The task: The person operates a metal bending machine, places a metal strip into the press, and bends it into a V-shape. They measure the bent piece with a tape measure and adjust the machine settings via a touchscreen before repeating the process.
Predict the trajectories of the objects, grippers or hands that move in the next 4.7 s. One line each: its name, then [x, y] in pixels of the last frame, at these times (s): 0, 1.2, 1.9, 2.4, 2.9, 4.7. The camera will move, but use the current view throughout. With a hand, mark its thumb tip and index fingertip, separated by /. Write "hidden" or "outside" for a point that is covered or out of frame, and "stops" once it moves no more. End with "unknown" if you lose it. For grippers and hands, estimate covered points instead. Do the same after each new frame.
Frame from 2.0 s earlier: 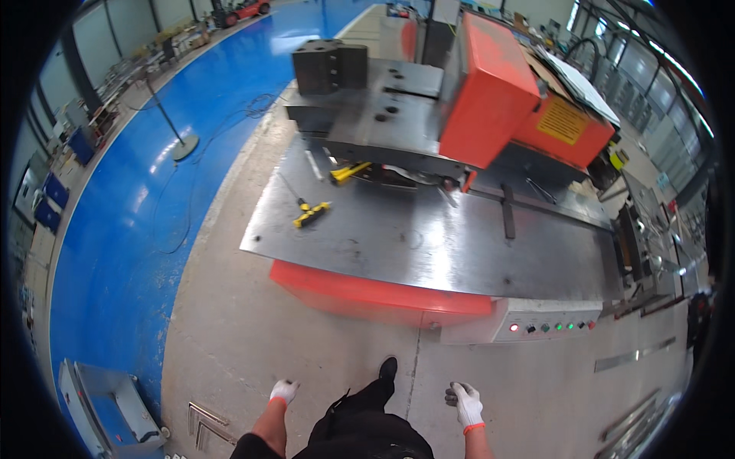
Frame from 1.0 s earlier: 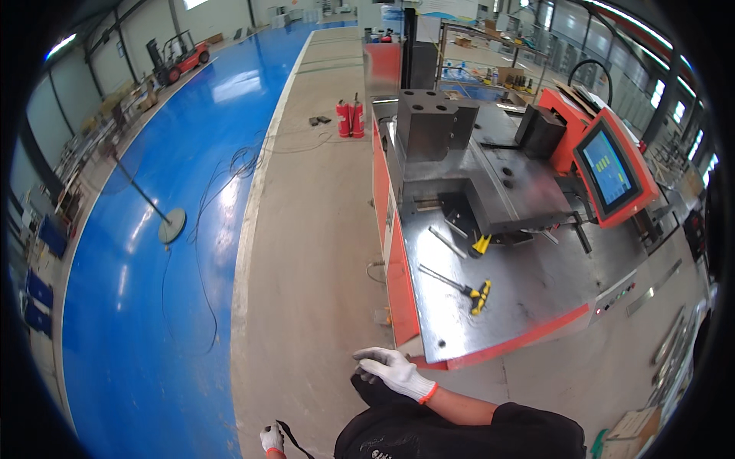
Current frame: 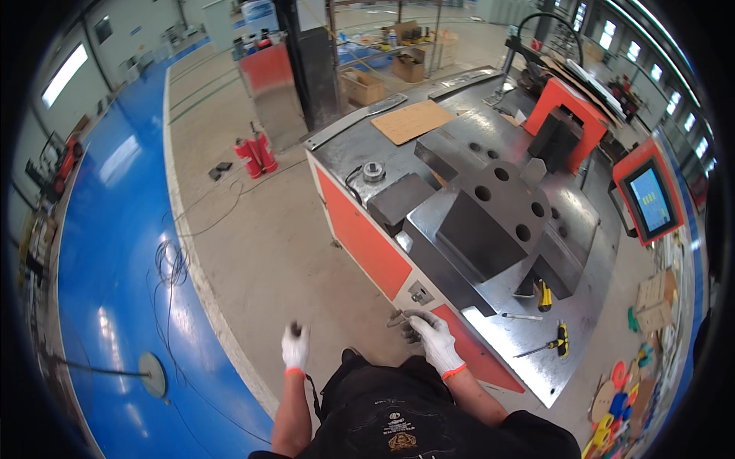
dark steel V-groove die block: [400, 200] [396, 203] [387, 137] [450, 108] [448, 116] [550, 155]
left hand: [311, 328]/[301, 324] [418, 207]/[418, 200] [378, 136]/[404, 152] [458, 107]/[468, 93] [446, 125]/[456, 98] [537, 170]/[529, 150]
right hand: [414, 319]/[407, 315] [396, 245]/[384, 227] [365, 197]/[385, 206] [465, 124]/[484, 127] [447, 145]/[469, 147] [535, 177]/[555, 175]

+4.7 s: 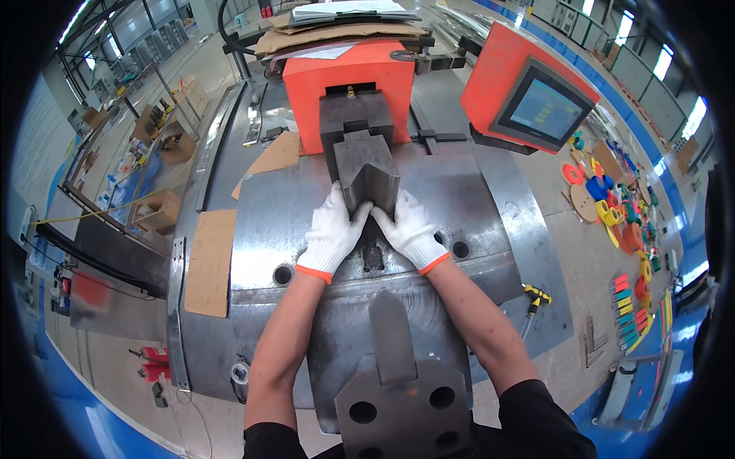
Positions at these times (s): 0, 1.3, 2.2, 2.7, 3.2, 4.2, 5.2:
left hand: [367, 204]/[336, 183] [364, 203]/[349, 118] stops
right hand: [372, 211]/[390, 177] [551, 149]/[588, 141] [549, 123]/[581, 113] [548, 121]/[583, 114] [539, 126]/[585, 116] [547, 122]/[581, 114] [553, 137]/[575, 115]

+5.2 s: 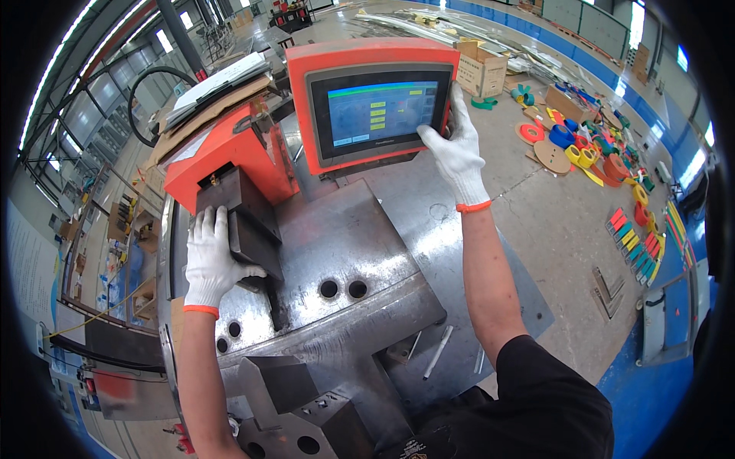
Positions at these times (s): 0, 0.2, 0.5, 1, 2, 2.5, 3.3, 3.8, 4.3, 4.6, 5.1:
dark steel V-groove die block: [248, 246] [248, 246] [249, 246] [249, 246] [249, 246] [245, 252] [246, 249] [251, 257] [246, 255] [250, 265] [249, 274]
yellow and black T-handle hex key: [492, 305] [492, 305] [492, 305] [492, 305] [492, 305] [492, 305] [499, 311] [512, 307] [388, 330] [301, 327] [324, 269]
right hand: [423, 128]/[450, 87] [409, 127]/[453, 87] [387, 123]/[460, 87] [392, 116]/[459, 87] [423, 125]/[451, 88] [483, 272]/[488, 259] [483, 306]/[487, 285] [516, 300]/[513, 289] [453, 261]/[428, 275] [364, 282]/[360, 247] [342, 267]/[359, 219]

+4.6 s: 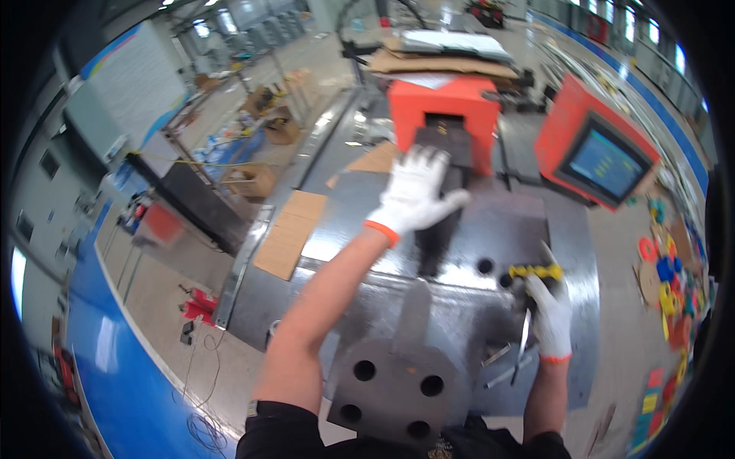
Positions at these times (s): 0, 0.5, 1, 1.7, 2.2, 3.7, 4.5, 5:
dark steel V-groove die block: [436, 207] [435, 214] [435, 219] [436, 221] [434, 223] [437, 223] [433, 229] [434, 229]
yellow and black T-handle hex key: [534, 275] [512, 244] [504, 196] [494, 193] [494, 197] [491, 192] [488, 198] [502, 231]
left hand: [462, 197]/[439, 153] [443, 193]/[431, 154] [436, 200]/[431, 160] [443, 211]/[432, 166] [445, 213]/[434, 169] [429, 203]/[428, 179] [424, 197]/[427, 179] [419, 198]/[422, 182]
right hand: [531, 275]/[537, 248] [505, 255]/[533, 226] [504, 190]/[498, 193] [495, 186]/[483, 189] [500, 184]/[501, 187] [487, 177]/[514, 168] [491, 167]/[508, 165] [499, 204]/[519, 212]

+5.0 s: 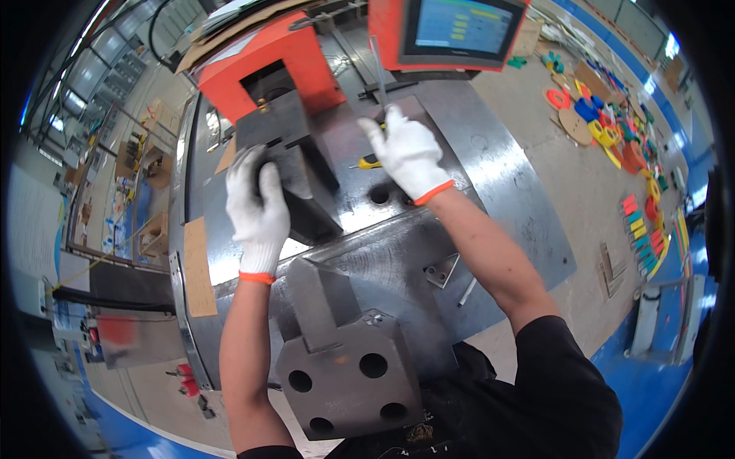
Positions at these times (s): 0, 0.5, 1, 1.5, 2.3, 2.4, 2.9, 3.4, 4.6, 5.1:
dark steel V-groove die block: [296, 189] [293, 194] [290, 193] [295, 193] [300, 177] [301, 179] [308, 195] [292, 205] stops
yellow and black T-handle hex key: [379, 149] [348, 149] [349, 160] [349, 150] [365, 137] [364, 135] [425, 165] [519, 266] hidden hidden
left hand: [265, 167]/[261, 149] [260, 171]/[259, 152] [262, 173]/[260, 154] [271, 173]/[266, 154] [289, 166]/[275, 149] [292, 162]/[276, 145] [292, 159]/[278, 148] [203, 268]/[196, 238] [247, 341]/[218, 327] [227, 379]/[209, 371]
right hand: [362, 124]/[392, 119] [329, 143]/[347, 136] [352, 181]/[338, 164] [333, 117]/[353, 117] [347, 119]/[366, 122] [344, 115]/[365, 118] [395, 143]/[409, 136] [521, 250]/[533, 242] [280, 391]/[284, 377] [271, 392]/[277, 379]

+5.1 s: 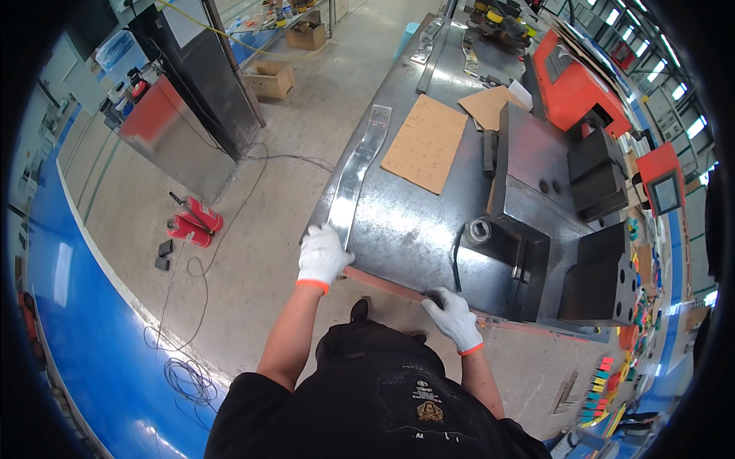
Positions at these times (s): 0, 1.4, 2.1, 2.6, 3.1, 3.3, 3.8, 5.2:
shiny bent metal strip with holes: [354, 178] [493, 169] [456, 166] [493, 186] [494, 186] [496, 186] [507, 185] [496, 165]
left hand: [347, 257]/[323, 233] [438, 237]/[413, 206] [415, 247]/[397, 222] [430, 252]/[411, 228] [430, 251]/[411, 227] [431, 251]/[411, 225] [431, 249]/[412, 223] [416, 245]/[415, 239]
right hand: [426, 301]/[430, 292] [494, 191]/[495, 175] [467, 201]/[466, 180] [477, 208]/[479, 193] [479, 206]/[481, 193] [479, 206]/[480, 195] [489, 202]/[485, 191] [495, 182]/[495, 170]

